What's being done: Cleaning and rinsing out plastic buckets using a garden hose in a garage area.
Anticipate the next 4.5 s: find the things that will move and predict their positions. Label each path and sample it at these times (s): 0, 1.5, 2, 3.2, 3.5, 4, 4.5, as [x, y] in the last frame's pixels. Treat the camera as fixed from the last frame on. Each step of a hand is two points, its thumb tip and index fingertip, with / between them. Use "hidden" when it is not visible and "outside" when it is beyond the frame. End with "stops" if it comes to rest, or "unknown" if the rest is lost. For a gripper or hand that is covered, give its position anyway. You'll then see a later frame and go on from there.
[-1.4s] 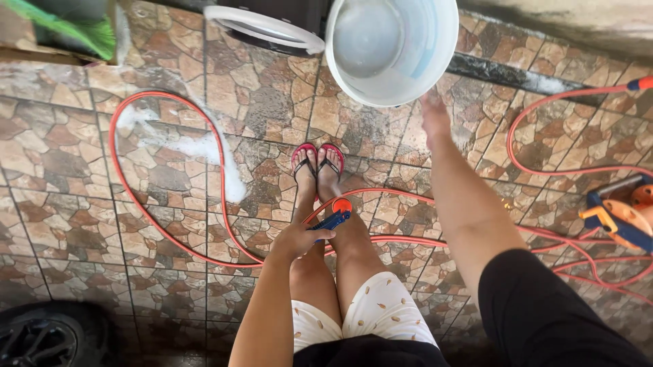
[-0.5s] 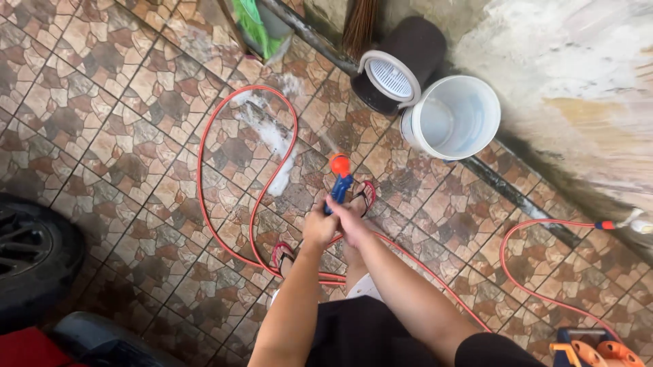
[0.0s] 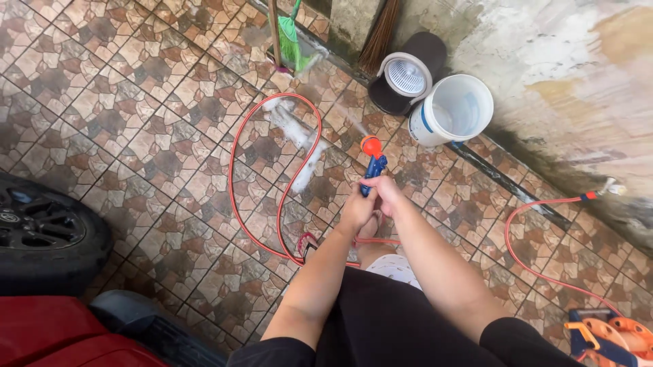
orange garden hose with spray nozzle: [373, 163] [364, 248] [331, 242] [247, 255] [218, 254] [472, 349] outside
left hand: [377, 187]/[358, 182] [272, 266]/[275, 275] [248, 268]/[256, 272] [189, 228]/[200, 236] [180, 181]/[189, 186] [447, 243]/[453, 240] outside
right hand: [364, 178]/[361, 181] [359, 265]/[360, 271] [328, 259]/[329, 262] [246, 286]/[253, 281] [225, 280]/[233, 271] outside/[448, 366] outside

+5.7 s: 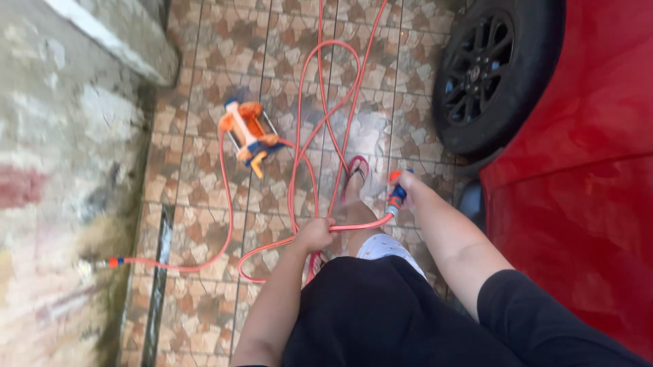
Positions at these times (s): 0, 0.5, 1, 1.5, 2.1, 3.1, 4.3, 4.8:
orange garden hose with spray nozzle: [398, 191] [398, 222] [409, 80] outside outside outside outside [355, 257]
left hand: [339, 238]/[331, 234] [356, 256]/[351, 253] [373, 95]/[363, 100] outside outside outside outside outside
right hand: [390, 181]/[389, 184] [391, 213]/[391, 217] [403, 74]/[402, 81] outside outside outside outside outside

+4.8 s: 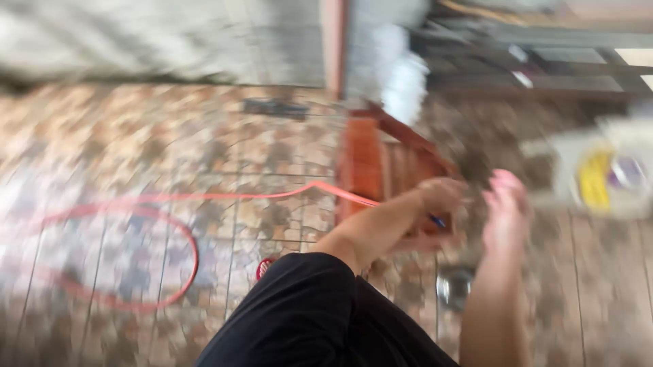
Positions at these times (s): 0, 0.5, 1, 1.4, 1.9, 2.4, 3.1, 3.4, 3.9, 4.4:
left hand: [479, 192]/[478, 185] [132, 212]/[145, 202] outside outside outside outside outside outside outside outside
right hand: [494, 183]/[498, 172] [146, 168]/[160, 163] outside outside outside outside outside outside outside outside

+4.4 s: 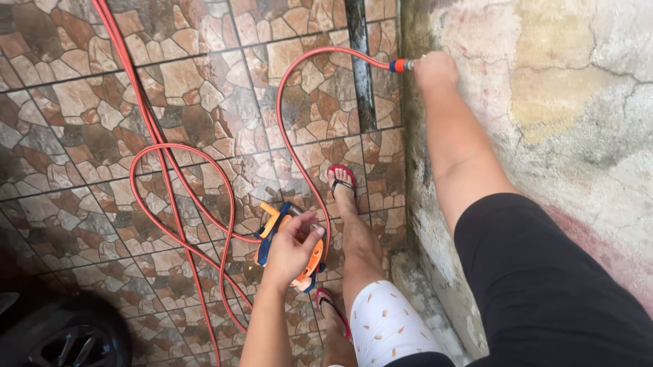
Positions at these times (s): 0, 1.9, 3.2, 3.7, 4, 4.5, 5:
left hand: [323, 230]/[316, 214] outside outside outside outside outside outside
right hand: [419, 63]/[430, 69] outside outside outside outside outside outside

